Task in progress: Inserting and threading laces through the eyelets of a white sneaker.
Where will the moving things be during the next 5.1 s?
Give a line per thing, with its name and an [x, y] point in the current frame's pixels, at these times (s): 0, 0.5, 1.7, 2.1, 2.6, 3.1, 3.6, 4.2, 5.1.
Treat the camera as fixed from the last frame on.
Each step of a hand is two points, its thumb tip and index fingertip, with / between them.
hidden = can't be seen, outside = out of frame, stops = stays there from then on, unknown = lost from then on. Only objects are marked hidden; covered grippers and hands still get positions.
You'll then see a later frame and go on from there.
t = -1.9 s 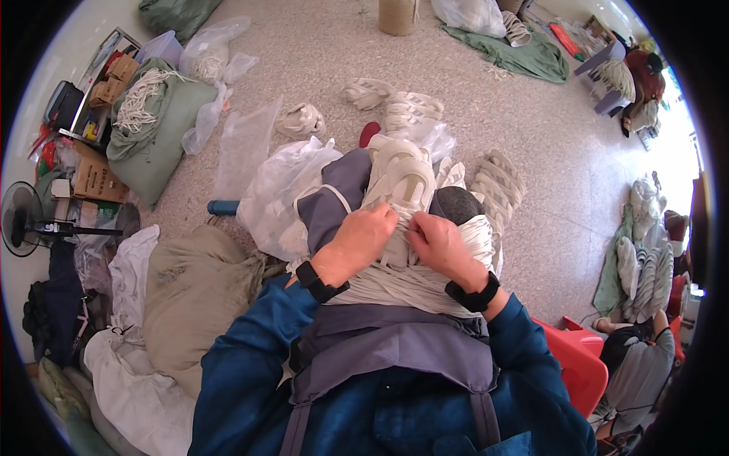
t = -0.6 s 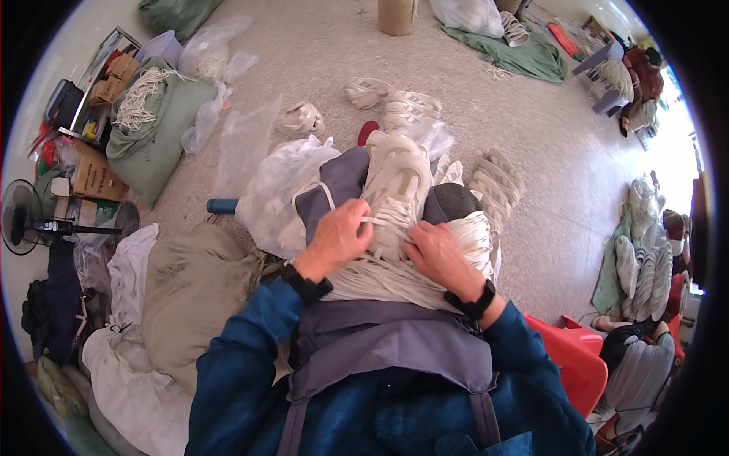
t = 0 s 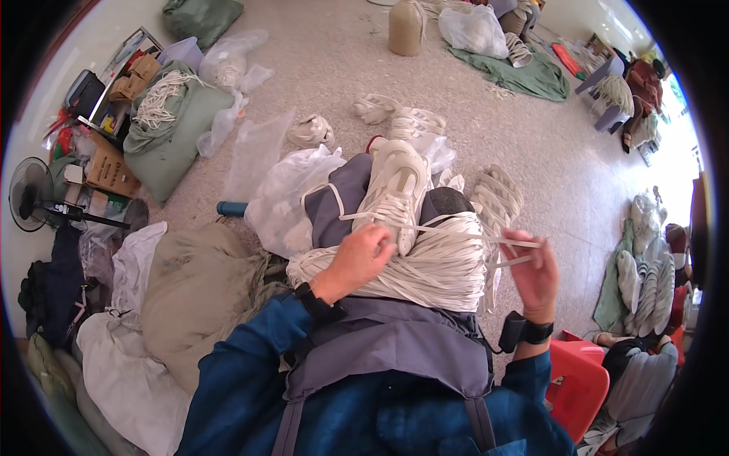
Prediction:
flat white shoelace: [424, 228] [447, 233] [388, 215] [383, 214] [379, 211] [381, 212] [380, 222] [395, 209] [387, 210]
left hand: [391, 243]/[386, 235] [403, 246]/[402, 230] [402, 244]/[407, 227] [391, 234]/[401, 229] [397, 232]/[400, 227] [396, 234]/[396, 230] [317, 250]/[314, 246] [386, 232]/[383, 224] [275, 275]/[270, 267]
right hand: [547, 238]/[539, 265] [614, 247]/[608, 240] [415, 233]/[418, 230] [399, 240]/[415, 241] [401, 236]/[410, 237] [399, 239]/[407, 239] [412, 236]/[423, 233] [414, 235]/[419, 232] [417, 234]/[417, 217]

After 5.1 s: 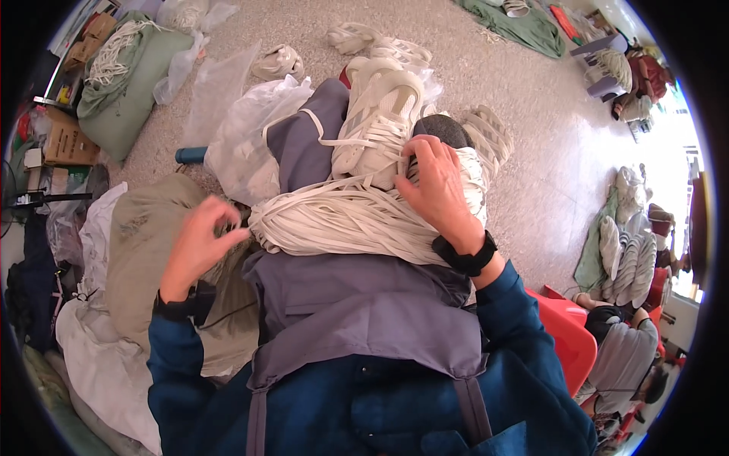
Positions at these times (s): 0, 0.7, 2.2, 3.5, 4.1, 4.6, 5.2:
white sneaker: [378, 125] [386, 103] [389, 121] [384, 129] [385, 125] [385, 120] [386, 119]
flat white shoelace: [371, 141] [355, 132] [392, 140] [414, 158] [385, 142] [384, 160] [384, 163]
left hand: [234, 229]/[228, 218] [333, 154]/[353, 137] [363, 146]/[360, 142] [356, 148]/[350, 145] [355, 141]/[358, 130] [371, 152]/[371, 143] [372, 147]/[381, 144]
right hand: [407, 172]/[409, 151] [365, 150]/[361, 131] [413, 164]/[406, 151] [536, 221]/[538, 226] [413, 172]/[418, 171] [403, 210]/[408, 214] [398, 212]/[404, 212]

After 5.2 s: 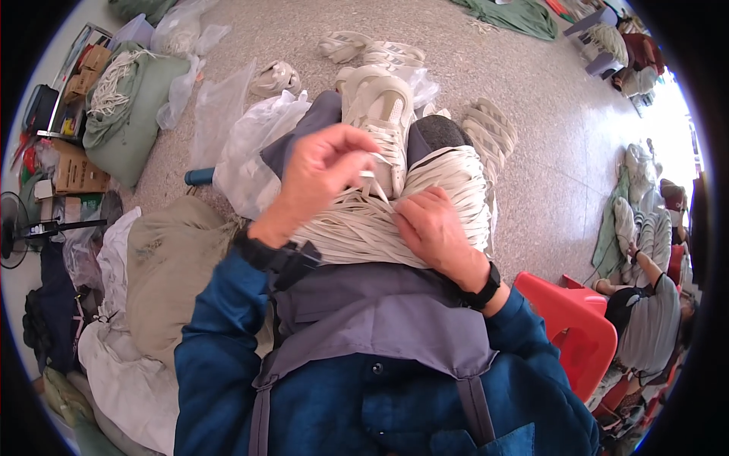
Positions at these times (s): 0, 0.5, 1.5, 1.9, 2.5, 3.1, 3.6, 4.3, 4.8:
flat white shoelace: [378, 171] [363, 158] [360, 160] [355, 157] [361, 153] [368, 151] [365, 153] [371, 152] [364, 151]
left hand: [363, 157]/[372, 152] [213, 160]/[219, 158] [291, 178]/[302, 179] [309, 180]/[318, 175] [337, 166]/[340, 166] [354, 156]/[355, 152] [350, 161]/[343, 160] [368, 183]/[362, 175] [392, 177]/[396, 169]
right hand: [399, 217]/[405, 217] [564, 171]/[557, 199] [425, 173]/[424, 170] [421, 172]/[422, 171] [415, 170]/[416, 168] [414, 173]/[412, 169] [413, 172]/[412, 169] [413, 173]/[415, 170] [407, 177]/[411, 171]

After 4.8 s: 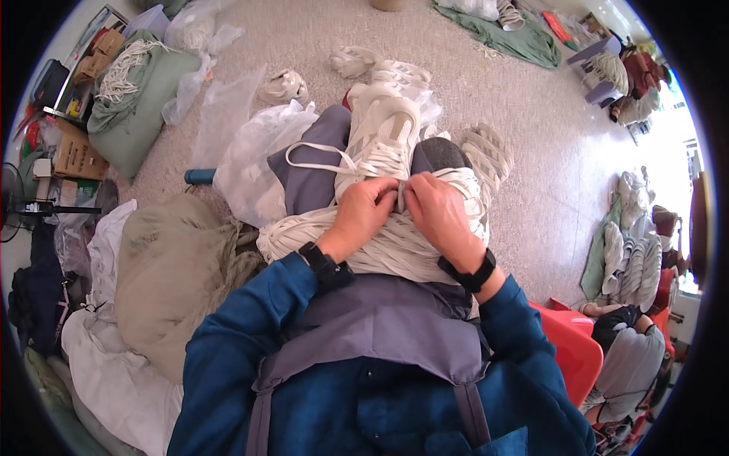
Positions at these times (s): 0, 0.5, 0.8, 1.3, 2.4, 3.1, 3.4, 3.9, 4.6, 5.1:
flat white shoelace: [370, 166] [373, 179] [372, 172] [383, 172] [366, 182] [368, 166] [360, 160] [376, 169] [390, 177] [389, 176]
left hand: [394, 193]/[399, 186] [328, 199]/[329, 196] [329, 212]/[328, 211] [369, 169]/[375, 177] [269, 199]/[273, 205] [366, 186]/[359, 167] [357, 178]/[357, 166] [357, 176]/[348, 177] [357, 181]/[350, 182] [344, 155]/[347, 154]
right hand: [409, 195]/[413, 190] [403, 202]/[411, 183] [416, 179]/[413, 168] [406, 195]/[416, 199] [399, 199]/[410, 194] [390, 187]/[389, 177] [374, 184]/[369, 173] [427, 190]/[426, 184] [494, 225]/[496, 222] [462, 201]/[469, 205]

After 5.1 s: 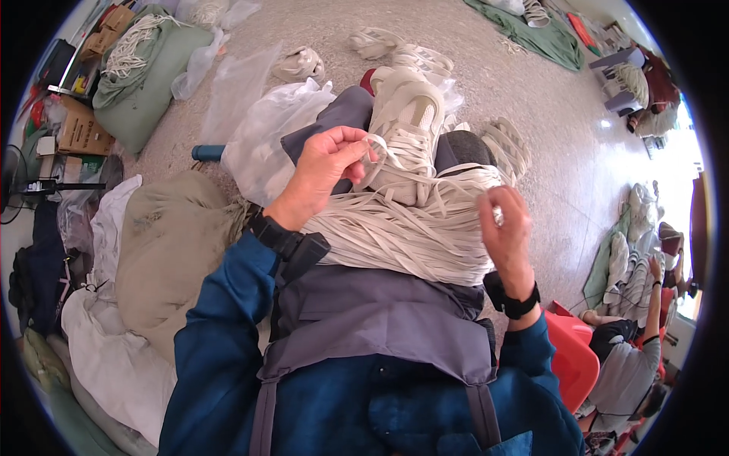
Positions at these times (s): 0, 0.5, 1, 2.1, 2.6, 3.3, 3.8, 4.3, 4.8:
flat white shoelace: [410, 166] [407, 165] [406, 170] [401, 165] [413, 160] [413, 182] [401, 175] [419, 167] [406, 170]
left hand: [364, 141]/[367, 139] [370, 155]/[363, 152] [373, 159]/[374, 155] [371, 171]/[367, 147] [409, 185]/[411, 179] [384, 174]/[398, 166] [249, 146]/[257, 137] [367, 166]/[365, 166] [377, 166]/[370, 166]
right hand: [484, 199]/[490, 204] [459, 188]/[457, 177] [485, 216]/[487, 212] [426, 208]/[422, 199] [424, 234]/[426, 233] [443, 225]/[451, 231] [564, 199]/[547, 223] [591, 158]/[585, 141] [447, 194]/[442, 190]

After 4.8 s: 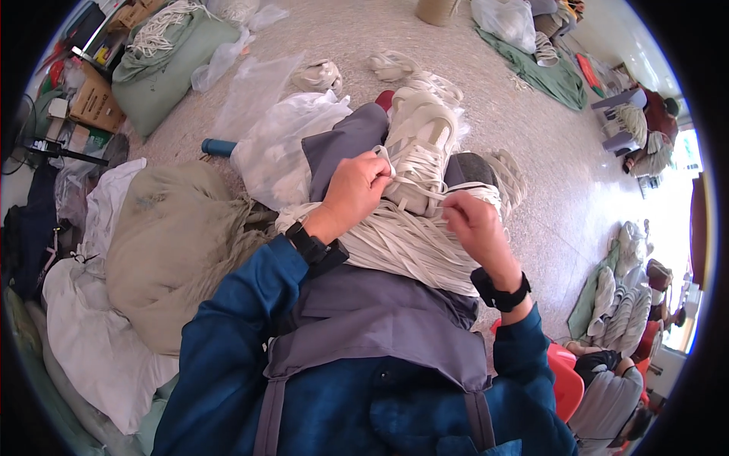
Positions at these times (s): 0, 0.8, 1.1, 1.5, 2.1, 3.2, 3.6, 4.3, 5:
white sneaker: [418, 153] [419, 150] [418, 150] [416, 149] [415, 150] [414, 143] [412, 139] [416, 147] [428, 145]
flat white shoelace: [417, 182] [414, 175] [412, 176] [404, 183] [407, 189] [406, 173] [401, 167] [420, 180] [416, 178]
left hand: [391, 176]/[385, 175] [418, 205]/[426, 193] [422, 202]/[426, 195] [350, 188]/[350, 186] [358, 195]/[355, 194] [386, 193]/[379, 177] [387, 187]/[388, 175] [389, 183]/[384, 179] [390, 169]/[392, 175]
right hand: [452, 207]/[448, 203] [444, 202]/[445, 202] [442, 204]/[445, 199] [432, 211]/[439, 199] [437, 215]/[447, 215] [423, 197]/[428, 188] [402, 194]/[402, 183] [478, 230]/[480, 225] [423, 221]/[425, 218]

